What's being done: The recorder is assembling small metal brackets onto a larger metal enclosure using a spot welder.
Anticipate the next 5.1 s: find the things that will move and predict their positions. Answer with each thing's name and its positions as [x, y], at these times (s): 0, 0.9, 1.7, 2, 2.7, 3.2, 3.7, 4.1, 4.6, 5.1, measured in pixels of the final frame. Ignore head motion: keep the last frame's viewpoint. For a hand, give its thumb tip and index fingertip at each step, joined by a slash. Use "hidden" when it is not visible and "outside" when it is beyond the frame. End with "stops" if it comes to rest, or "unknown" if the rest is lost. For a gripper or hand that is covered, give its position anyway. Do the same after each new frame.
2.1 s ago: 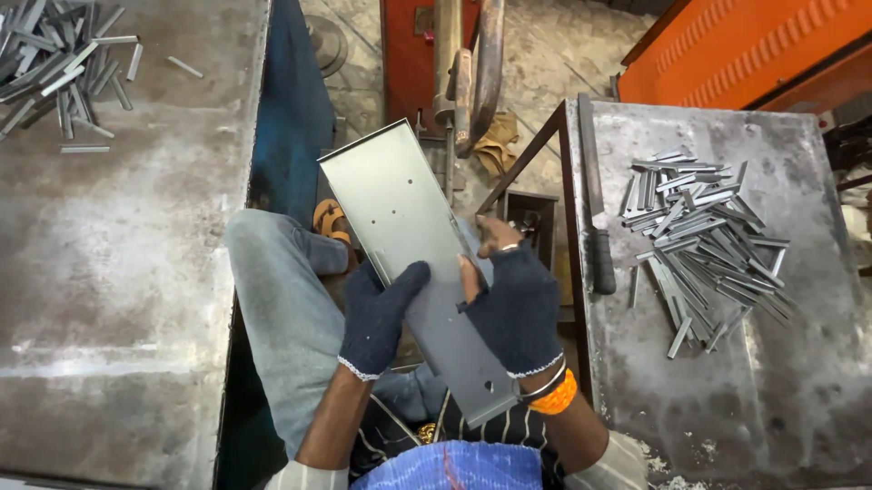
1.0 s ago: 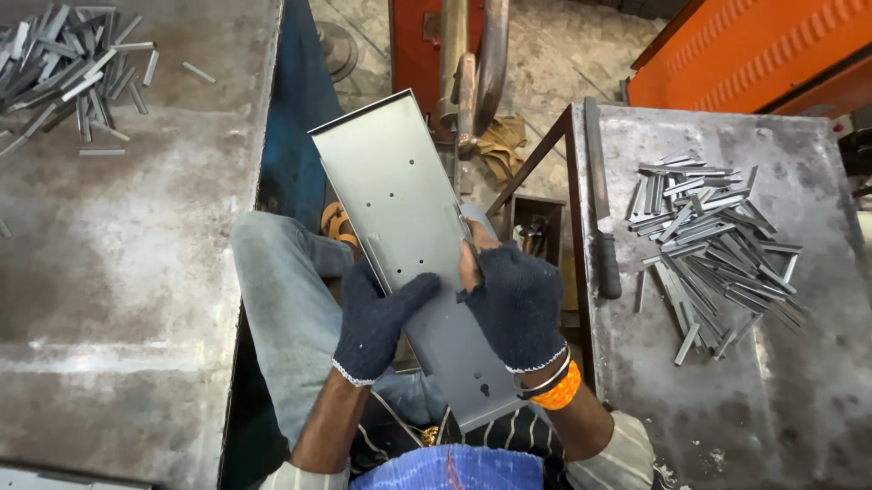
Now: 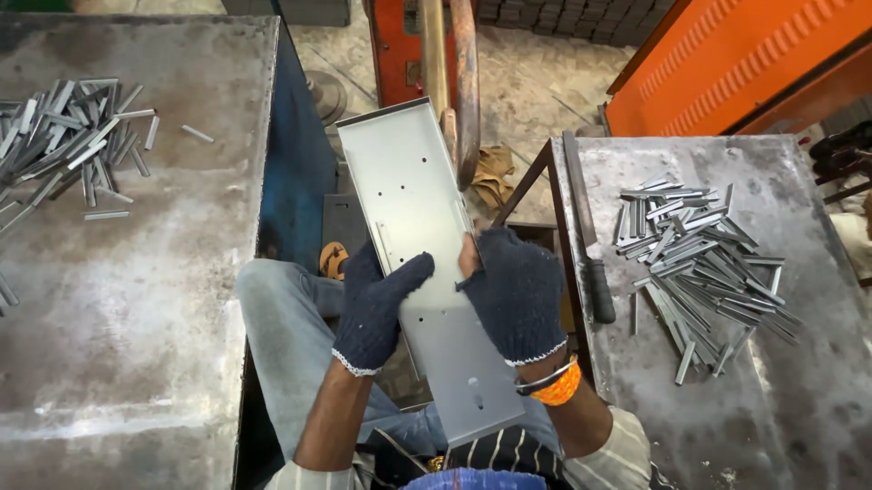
grey perforated metal enclosure panel: [428, 264] [442, 277] [429, 198] [427, 191] [420, 225] [340, 296] [341, 288] [313, 321] [348, 332] [269, 349]
small flat metal spacer plate: hidden hidden hidden hidden hidden [417, 287] [426, 276] [465, 281] [386, 262] [370, 379]
narrow metal bracket strip: [465, 218] [473, 233] [471, 189] [468, 172] [422, 219] [392, 251] [384, 244] hidden hidden hidden
left hand: [424, 260]/[421, 243] [435, 271]/[433, 248] [414, 213]/[399, 150] [414, 205]/[398, 143] [410, 227]/[402, 178] [340, 272]/[336, 249] [342, 267]/[330, 252] [315, 270]/[328, 255] [309, 268]/[335, 256] [260, 285]/[305, 273]
right hand: [461, 242]/[475, 252] [464, 258]/[480, 262] [471, 225]/[479, 225] [472, 231]/[480, 234] [471, 259]/[479, 262] [394, 306]/[414, 278] [420, 289]/[437, 289] [469, 277]/[454, 271] [377, 275]/[367, 251] [356, 401]/[352, 394]

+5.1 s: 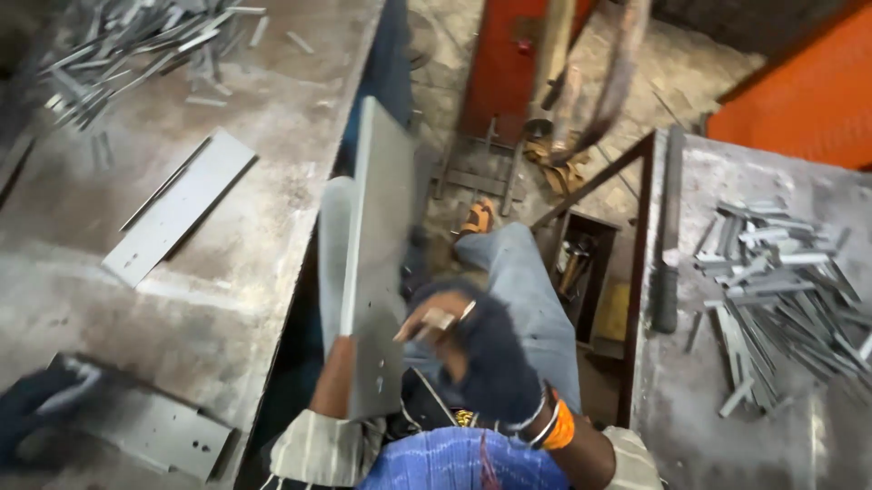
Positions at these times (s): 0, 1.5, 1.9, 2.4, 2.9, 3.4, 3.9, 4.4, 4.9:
grey perforated metal enclosure panel: [379, 259] [120, 379] [120, 379] hidden hidden hidden hidden hidden hidden
grey perforated metal enclosure panel: [181, 207] [280, 235] [280, 212] [455, 243] [558, 260] [543, 262] [543, 253] [527, 259] [519, 261]
small flat metal spacer plate: [439, 321] [374, 259] [472, 256] [559, 260] [638, 264] hidden hidden hidden [554, 258]
narrow metal bracket strip: [694, 331] [694, 331] [694, 331] [694, 331] [660, 315] [613, 293] [544, 260] [571, 239] [559, 237]
left hand: [351, 206]/[392, 206] [307, 226]/[296, 213] [317, 223]/[250, 183] [431, 210]/[436, 202] [520, 262]/[527, 250] [519, 265]/[523, 254] [513, 268]/[518, 264] [499, 266]/[501, 254] [492, 263]/[493, 254]
right hand: [421, 338]/[419, 330] [364, 258]/[362, 274] [468, 254]/[456, 264] [670, 323]/[681, 337] [645, 277]/[643, 279] [570, 276]/[586, 258] [536, 285]/[543, 264] [561, 265]/[568, 231] [548, 268]/[559, 236]

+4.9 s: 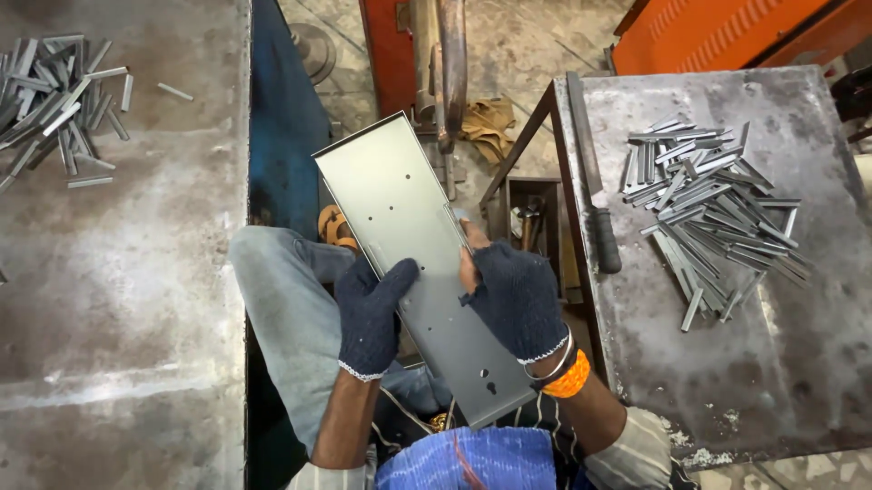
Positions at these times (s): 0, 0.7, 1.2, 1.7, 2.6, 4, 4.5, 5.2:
grey perforated metal enclosure panel: [420, 265] [416, 239] [414, 230] [404, 203] [409, 149] [337, 254] [269, 284] [298, 292]
small flat metal spacer plate: [466, 245] hidden hidden hidden hidden hidden [400, 260] [263, 354]
narrow metal bracket strip: [456, 226] [456, 176] [457, 174] [453, 155] [458, 125] [384, 200] hidden hidden
left hand: [410, 267]/[412, 255] [415, 221]/[404, 183] [413, 212]/[404, 177] [405, 183]/[401, 156] [404, 129]/[386, 71] [336, 242]/[313, 200] [264, 249]/[240, 221] [246, 271]/[244, 252]
right hand: [464, 257]/[465, 221] [456, 211]/[470, 209] [452, 201]/[470, 212] [456, 187]/[476, 200] [460, 202]/[471, 201] [379, 220]/[422, 239] [390, 259]/[371, 261] [253, 363]/[273, 350]

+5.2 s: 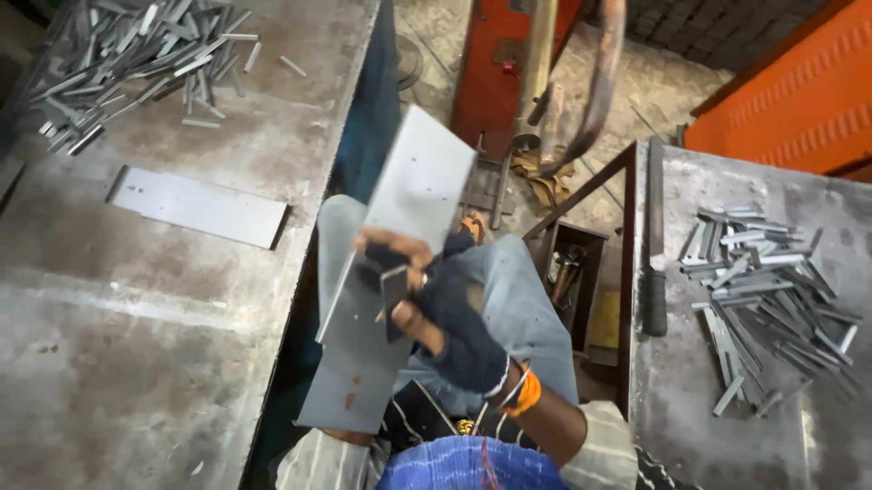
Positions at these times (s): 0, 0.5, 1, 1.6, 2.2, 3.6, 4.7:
grey perforated metal enclosure panel: [388, 265] [197, 375] [90, 429] [90, 429] [90, 429] hidden hidden
grey perforated metal enclosure panel: [199, 207] [199, 207] [199, 207] [236, 220] [279, 248] [577, 297] [549, 272]
small flat metal spacer plate: [395, 299] [331, 296] [317, 294] [362, 268] [357, 280] hidden [573, 259]
narrow metal bracket strip: hidden hidden hidden hidden hidden [725, 317] [562, 270]
left hand: [343, 236]/[341, 219] [177, 372]/[168, 366] [207, 297]/[185, 286] [292, 235]/[227, 189] [312, 266]/[258, 258] [553, 274]/[551, 267] [539, 279]/[539, 269]
right hand: [397, 301]/[394, 301] [336, 289]/[334, 293] [318, 294]/[317, 304] [363, 265]/[357, 274] [360, 275]/[353, 284] [743, 310]/[757, 323] [577, 266]/[581, 262]

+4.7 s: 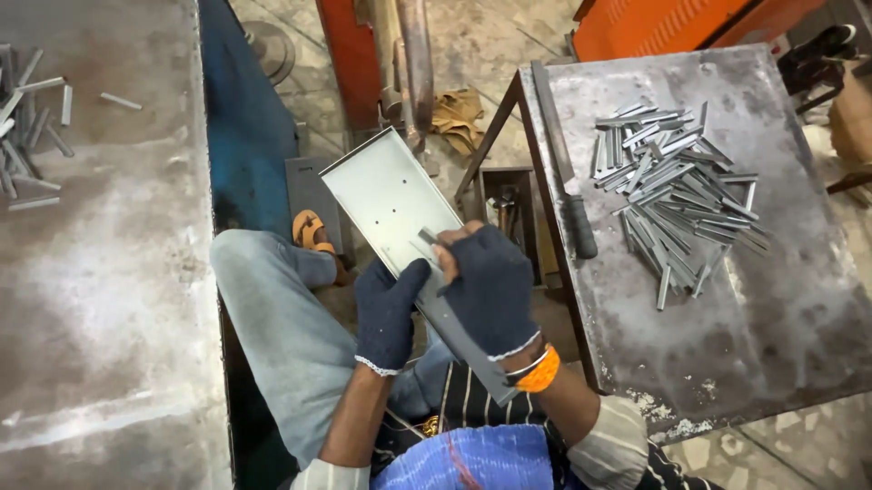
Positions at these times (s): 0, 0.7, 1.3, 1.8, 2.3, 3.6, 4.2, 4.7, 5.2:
grey perforated metal enclosure panel: [416, 261] [393, 263] [380, 237] [386, 222] [385, 227] [366, 154] [374, 185] [329, 211] [320, 237]
small flat metal spacer plate: [433, 241] [449, 245] [445, 226] hidden hidden hidden hidden hidden hidden
narrow metal bracket strip: [426, 256] [434, 226] [432, 194] [427, 165] [429, 171] [420, 127] [431, 162] [388, 173] [370, 187]
left hand: [419, 266]/[421, 253] [396, 269]/[398, 255] [385, 238]/[377, 220] [382, 207]/[373, 179] [383, 210]/[378, 186] [363, 168]/[340, 107] [366, 194]/[356, 138] [335, 217]/[321, 176] [321, 216]/[302, 195]
right hand: [439, 248]/[444, 241] [442, 247]/[449, 212] [432, 227]/[431, 187] [429, 193]/[436, 179] [425, 204]/[445, 211] [427, 194]/[439, 194] [437, 220]/[443, 217] [414, 246]/[417, 237] [369, 223]/[399, 212]

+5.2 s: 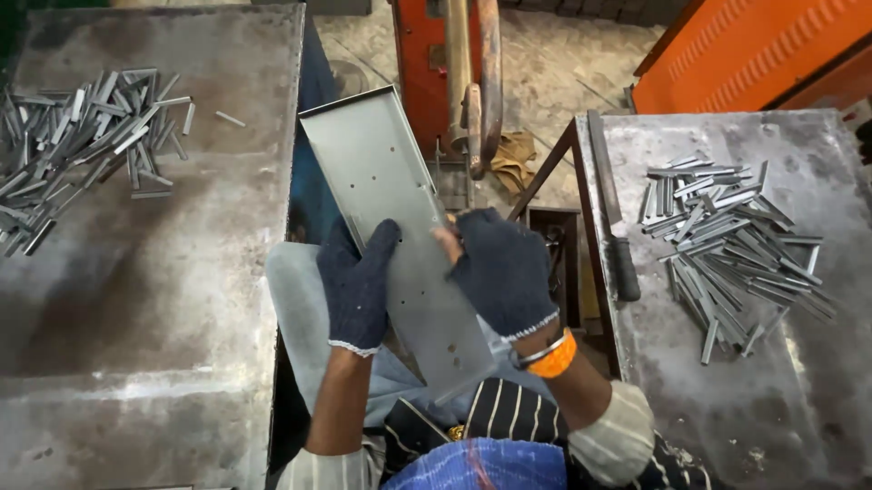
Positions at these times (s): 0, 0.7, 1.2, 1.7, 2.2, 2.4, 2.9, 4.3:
grey perforated metal enclosure panel: [399, 242] [351, 296] [374, 295] [268, 305] outside outside [97, 466] [97, 466]
grey perforated metal enclosure panel: hidden [136, 286] [136, 286] [136, 286] [136, 286] [136, 286] [176, 293] [379, 280]
small flat metal spacer plate: hidden [486, 247] [383, 273] [342, 297] [310, 315] [275, 303] [246, 320] [475, 261]
left hand: [391, 228]/[374, 209] [342, 233]/[342, 221] [331, 249]/[332, 240] [273, 291]/[275, 280] outside [82, 447]/[64, 450] [204, 299]/[181, 298] [361, 259]/[360, 246]
right hand: [432, 239]/[458, 232] [467, 248]/[454, 253] [372, 272]/[370, 295] [343, 307]/[346, 326] [294, 319]/[306, 340] [265, 300]/[275, 321] [234, 325]/[240, 344] [464, 260]/[458, 273]

